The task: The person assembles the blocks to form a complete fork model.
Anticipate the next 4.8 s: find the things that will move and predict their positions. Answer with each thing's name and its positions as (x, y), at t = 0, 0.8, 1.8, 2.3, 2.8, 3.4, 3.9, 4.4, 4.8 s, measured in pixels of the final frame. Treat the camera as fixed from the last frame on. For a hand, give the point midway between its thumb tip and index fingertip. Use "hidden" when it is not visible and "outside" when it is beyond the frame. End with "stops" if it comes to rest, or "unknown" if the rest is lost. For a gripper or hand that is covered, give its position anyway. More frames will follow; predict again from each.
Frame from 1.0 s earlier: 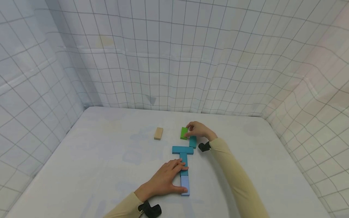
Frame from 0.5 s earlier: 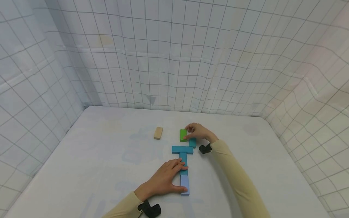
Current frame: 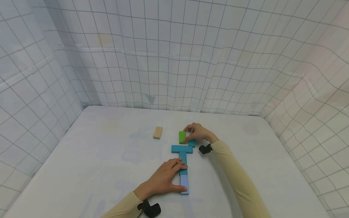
right hand: (178, 136) (178, 138) (178, 139) (178, 139) (178, 139) (177, 139) (177, 141) (176, 148) (177, 150)

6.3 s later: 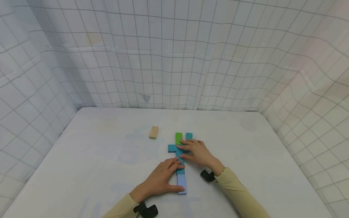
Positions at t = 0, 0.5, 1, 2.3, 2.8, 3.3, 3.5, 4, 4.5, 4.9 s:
natural wood block: (154, 133) (154, 133) (154, 133) (154, 133) (160, 134) (164, 136) (166, 136) stops
left hand: (179, 177) (179, 176) (179, 178) (147, 127) (155, 131) (157, 133) (159, 134) (160, 134) stops

